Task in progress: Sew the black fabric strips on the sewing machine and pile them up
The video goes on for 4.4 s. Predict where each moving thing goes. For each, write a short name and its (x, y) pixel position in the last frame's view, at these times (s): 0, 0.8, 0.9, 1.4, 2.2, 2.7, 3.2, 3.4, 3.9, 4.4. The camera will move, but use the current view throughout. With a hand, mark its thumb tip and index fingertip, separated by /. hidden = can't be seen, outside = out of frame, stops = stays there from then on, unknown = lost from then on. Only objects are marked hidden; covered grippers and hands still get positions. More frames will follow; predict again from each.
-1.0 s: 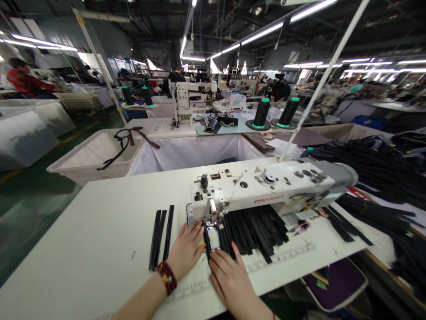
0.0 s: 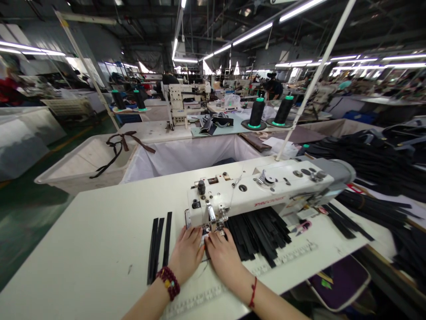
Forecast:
black fabric strip: (204, 238) hidden hidden hidden (172, 238) stops
black fabric strip: hidden hidden (224, 244) (222, 242) (210, 259) (208, 261) (209, 259) (209, 260) (211, 263) (209, 252)
left hand: (203, 245)/(205, 234) (202, 245)/(205, 233) (201, 245)/(205, 233) (196, 227)/(203, 225) (200, 263)/(209, 250) (200, 259)/(207, 246) (200, 256)/(207, 243) (201, 255)/(207, 243) (203, 261)/(208, 247) (202, 249)/(207, 237)
right hand: (209, 245)/(204, 240) (225, 283)/(216, 274) (225, 280)/(217, 269) (234, 258)/(226, 245) (222, 299)/(208, 291) (221, 286)/(209, 283) (222, 286)/(209, 279) (221, 284)/(209, 277) (218, 310)/(214, 295) (213, 281)/(210, 273)

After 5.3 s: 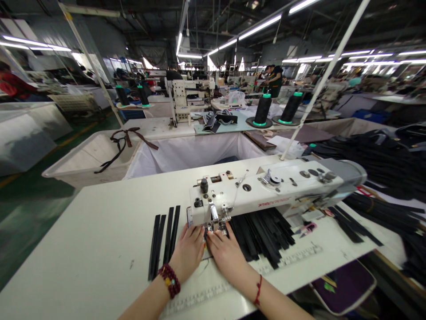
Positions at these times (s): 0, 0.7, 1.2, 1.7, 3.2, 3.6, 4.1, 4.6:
black fabric strip: (206, 238) (193, 238) (184, 237) (208, 263) (211, 255) (209, 244) (206, 238) hidden
right hand: (211, 244)/(203, 237) (222, 283)/(214, 279) (222, 290)/(211, 284) (228, 312)/(213, 298) (219, 290)/(214, 284) (215, 266)/(209, 263) (210, 245)/(204, 242) (217, 265)/(210, 257)

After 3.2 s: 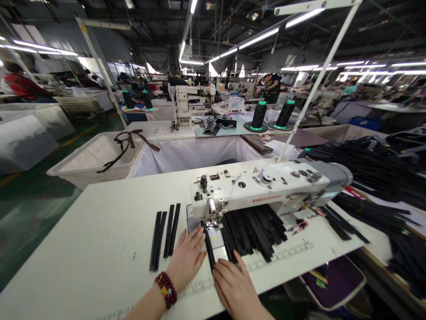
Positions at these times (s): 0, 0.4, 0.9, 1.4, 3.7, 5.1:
black fabric strip: (174, 229) (174, 229) (174, 229) (174, 229) (153, 240) hidden
black fabric strip: (209, 249) (207, 233) (206, 226) hidden (147, 267) hidden
black fabric strip: (155, 241) (155, 241) (155, 241) (155, 241) (139, 239) hidden
black fabric strip: (160, 241) (160, 241) (160, 241) (160, 241) (152, 227) hidden
black fabric strip: (168, 231) (168, 231) (168, 231) (168, 231) (155, 226) hidden
left hand: (202, 251)/(207, 237) (200, 243)/(205, 230) (201, 242)/(205, 229) (202, 240)/(205, 228) (167, 246)/(172, 237) unknown
right hand: (215, 279)/(211, 274) (212, 259)/(207, 256) (208, 240)/(203, 237) (214, 257)/(208, 250) unknown

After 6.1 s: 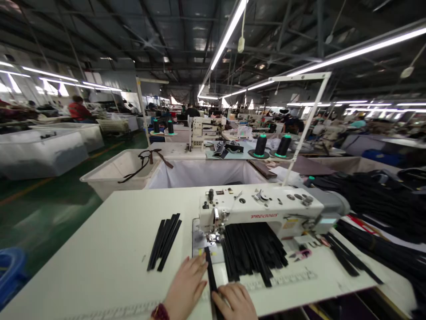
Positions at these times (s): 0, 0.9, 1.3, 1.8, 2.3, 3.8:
black fabric strip: (211, 274) (210, 260) (211, 264) (210, 255) (208, 246) (197, 229)
left hand: (202, 277)/(210, 264) (202, 259)/(210, 246) (204, 266)/(210, 252) (204, 257)/(209, 244) (203, 256)/(209, 243) (191, 221)/(188, 225)

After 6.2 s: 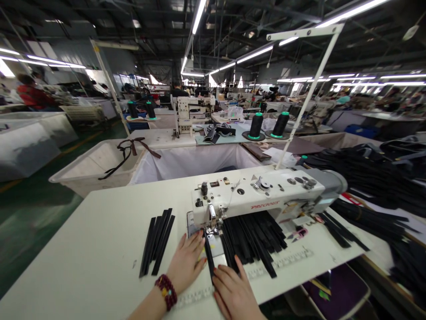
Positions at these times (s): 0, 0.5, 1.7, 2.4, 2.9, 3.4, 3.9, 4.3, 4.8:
black fabric strip: (210, 257) (206, 243) (202, 231) (175, 241) stops
black fabric strip: (266, 258) (266, 258) (265, 257) (221, 276) (210, 263) (208, 257) (209, 258) (210, 258) (207, 247)
left hand: (203, 257)/(207, 241) (201, 250)/(206, 235) (199, 227)/(202, 227) (195, 273)/(207, 255) (200, 258)/(208, 245) (200, 250)/(206, 237) (201, 257)/(207, 242) (201, 258)/(208, 243) (201, 250)/(206, 237)
right hand: (212, 289)/(210, 281) (212, 265)/(206, 258) (272, 276)/(272, 261) (237, 307)/(227, 282) (208, 287)/(208, 270) (205, 272)/(206, 260) (210, 289)/(206, 264) (213, 293)/(209, 279) (210, 269)/(205, 261)

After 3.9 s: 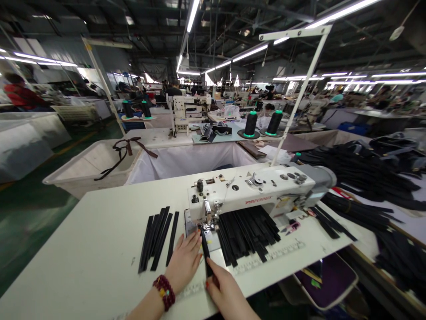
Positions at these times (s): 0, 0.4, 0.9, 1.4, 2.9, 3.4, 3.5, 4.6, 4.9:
black fabric strip: (206, 252) (207, 253) (204, 242) (201, 235) (188, 222) (199, 262) (204, 258) (206, 255) (206, 253)
left hand: (198, 252)/(204, 238) (198, 253)/(205, 239) (198, 245)/(203, 233) (199, 242)/(201, 231) (179, 217)/(179, 221) (191, 254)/(194, 239) (191, 256)/(197, 242) (198, 254)/(205, 241) (198, 254)/(204, 241)
right hand: (208, 281)/(204, 259) (210, 285)/(206, 272) (207, 263)/(202, 256) (205, 243)/(200, 238) (214, 276)/(207, 270) (205, 293)/(197, 288) (213, 288)/(205, 283) (212, 293)/(208, 282) (214, 291)/(209, 282)

